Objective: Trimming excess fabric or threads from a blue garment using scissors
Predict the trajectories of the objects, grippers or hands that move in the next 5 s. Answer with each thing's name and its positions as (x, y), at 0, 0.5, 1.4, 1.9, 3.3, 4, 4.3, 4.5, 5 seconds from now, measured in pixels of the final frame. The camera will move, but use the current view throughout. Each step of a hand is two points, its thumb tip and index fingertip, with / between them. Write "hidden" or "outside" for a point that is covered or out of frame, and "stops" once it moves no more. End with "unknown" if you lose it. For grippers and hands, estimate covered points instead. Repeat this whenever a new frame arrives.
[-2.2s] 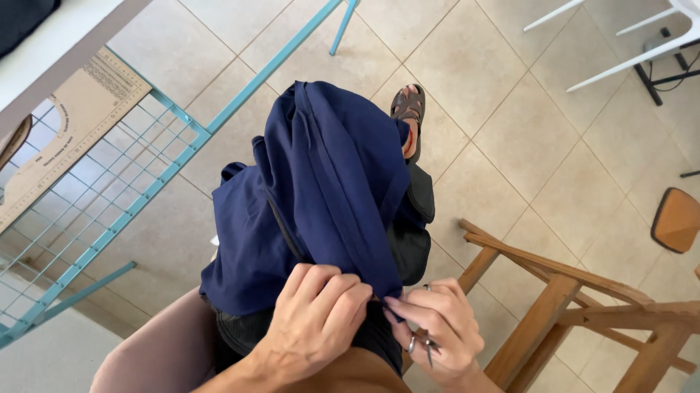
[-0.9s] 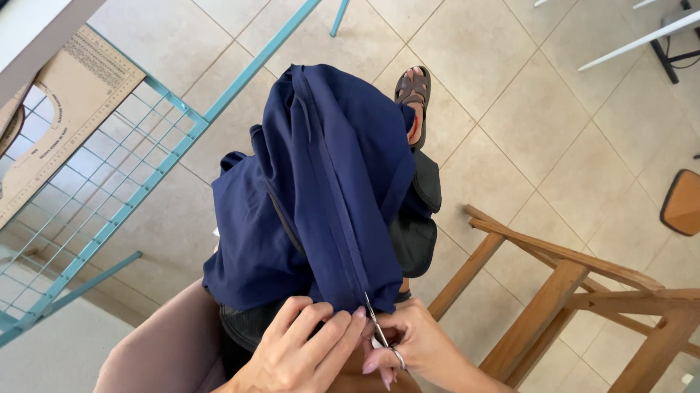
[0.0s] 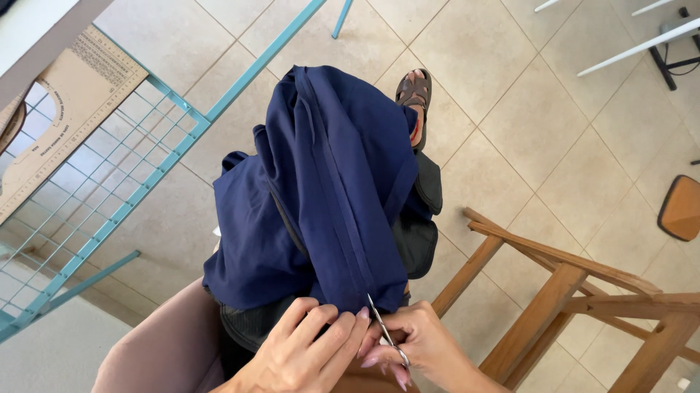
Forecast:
small metal scissors: (384, 329) (398, 333) (430, 348) (430, 325) (387, 329) (399, 341) (404, 335) (435, 324) (453, 345)
left hand: (360, 326)/(362, 312) (358, 320)/(356, 317) (370, 284)/(383, 279) (360, 319)/(366, 315) (358, 332)/(363, 316) (354, 317)/(357, 313) (354, 316)/(353, 313) (341, 304)/(339, 305) (361, 333)/(367, 320)
right hand: (356, 362)/(363, 357) (365, 307)/(378, 294) (384, 311)/(396, 313) (400, 311)/(407, 309) (359, 360)/(367, 361) (362, 322)/(398, 323) (376, 299)/(393, 309) (393, 293)/(419, 311) (420, 333)/(432, 327)

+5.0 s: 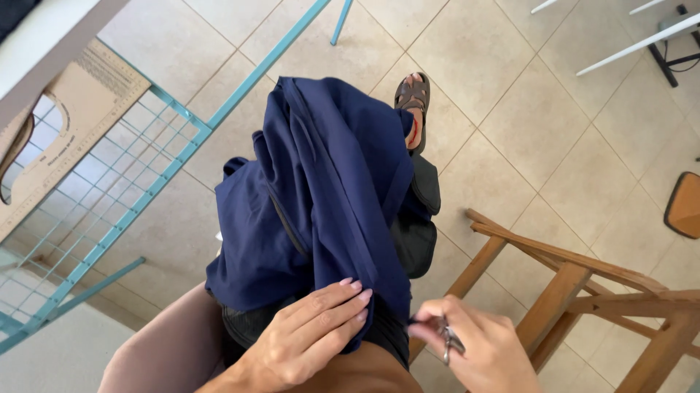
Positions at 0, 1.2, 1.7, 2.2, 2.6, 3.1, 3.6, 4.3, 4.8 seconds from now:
small metal scissors: (450, 338) (382, 321) (383, 321) (384, 314) (384, 314) (376, 306) (411, 316) (396, 339) (370, 321)
left hand: (356, 328)/(363, 315) (347, 345)/(348, 330) (345, 346)/(351, 332) (349, 346)/(354, 331) (347, 348)/(354, 331) (344, 331)/(347, 322) (328, 301)/(323, 295) (344, 308)/(349, 296) (346, 321)/(348, 298)
right hand: (416, 328)/(428, 321) (357, 355)/(377, 358) (367, 349)/(382, 361) (364, 346)/(383, 350) (365, 344)/(382, 349) (365, 285)/(375, 277) (379, 283)/(385, 286) (375, 374)/(374, 352) (344, 355)/(357, 345)

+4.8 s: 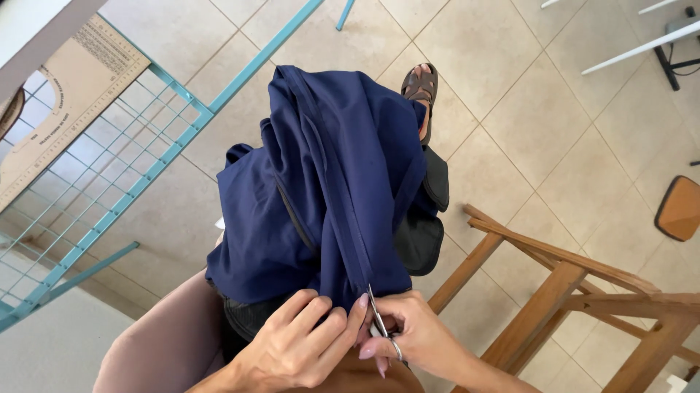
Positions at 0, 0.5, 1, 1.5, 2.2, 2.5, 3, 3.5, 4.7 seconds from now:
navy blue garment: (326, 187) (316, 183) (316, 185) (319, 187) (319, 190) (323, 196) (327, 203) (332, 200) (352, 176)
small metal scissors: (380, 321) (380, 318) (383, 318) (382, 316) (394, 329) (380, 312) (452, 323) hidden (438, 293)
left hand: (360, 323)/(362, 299) (356, 325)/(358, 301) (356, 326)/(359, 303) (358, 331)/(362, 309) (346, 325)/(359, 307) (337, 319)/(357, 310) (336, 385)/(371, 336) (270, 93)/(260, 91) (377, 296)/(363, 295)
right hand: (354, 355)/(365, 344) (353, 356)/(369, 345) (355, 347)/(373, 346) (357, 349)/(373, 345) (363, 347)/(379, 339) (363, 289)/(375, 282) (423, 286)/(427, 291) (469, 365)/(444, 378) (391, 283)/(395, 280)

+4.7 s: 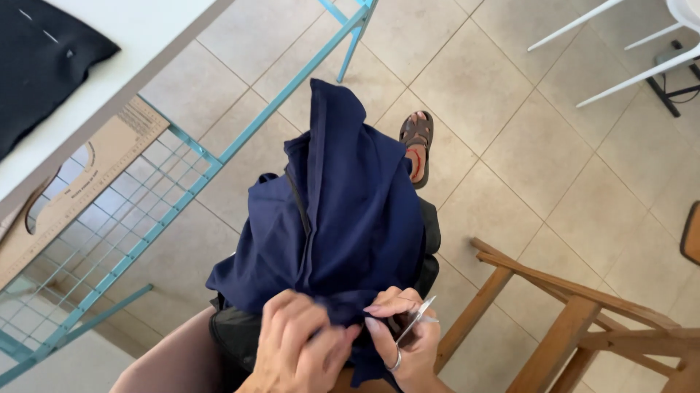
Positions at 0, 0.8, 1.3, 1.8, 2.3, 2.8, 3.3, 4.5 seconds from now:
navy blue garment: (331, 218) (336, 237) (335, 254) (332, 273) (321, 276) (318, 270) (315, 278) (317, 285)
small metal scissors: (413, 324) (436, 363) outside outside outside outside outside outside
left hand: (355, 328)/(340, 326) (347, 374)/outside outside outside outside outside outside outside
right hand: (370, 315)/(374, 313) (395, 361)/(400, 360) outside outside outside outside outside outside

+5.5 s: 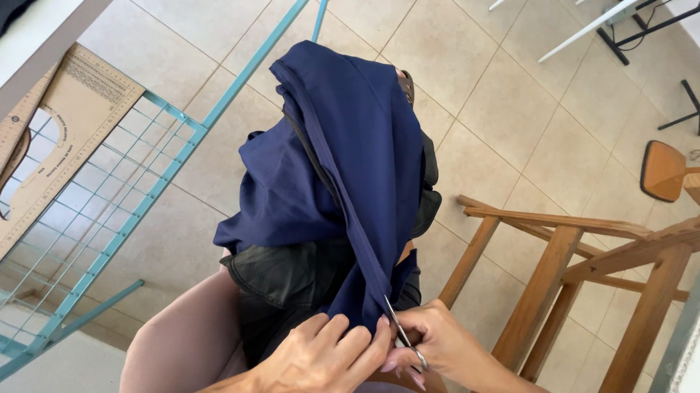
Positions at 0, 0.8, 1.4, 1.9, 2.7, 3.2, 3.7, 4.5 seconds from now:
small metal scissors: (402, 333) (404, 328) (429, 321) (429, 318) (410, 334) (409, 325) (410, 322) (432, 317)
left hand: (383, 338)/(384, 316) (386, 337)/(384, 319) (365, 345)/(375, 327) (366, 298)/(366, 294) (379, 333)/(383, 309) (380, 336)/(386, 308) (386, 334)/(387, 313) (374, 330)/(382, 315)
right hand: (375, 364)/(397, 359) (379, 355)/(400, 354) (395, 291)/(403, 294) (394, 298)/(401, 300) (384, 370)/(399, 367) (379, 355)/(395, 358) (382, 351)/(416, 348) (398, 303)/(414, 300)

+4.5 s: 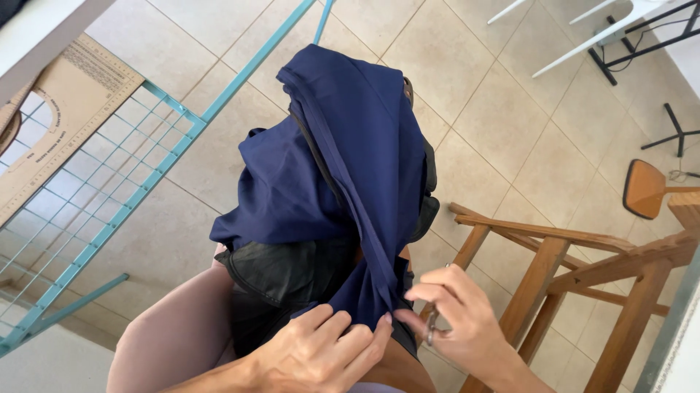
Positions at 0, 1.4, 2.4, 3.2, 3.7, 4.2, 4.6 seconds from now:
small metal scissors: (432, 321) (456, 326) (399, 320) (399, 315) (422, 331) (427, 290) (422, 302)
left hand: (378, 332)/(385, 318) (373, 299)/(362, 309) (378, 316)/(379, 300) (386, 323)/(384, 307) (380, 321)/(379, 310) (361, 298)/(354, 308) (372, 281)/(375, 272)
right hand: (398, 307)/(415, 303) (402, 321)/(422, 308) (368, 351)/(394, 349) (370, 342)/(394, 344) (384, 341)/(401, 330) (408, 266)/(405, 271) (391, 283)/(399, 282)

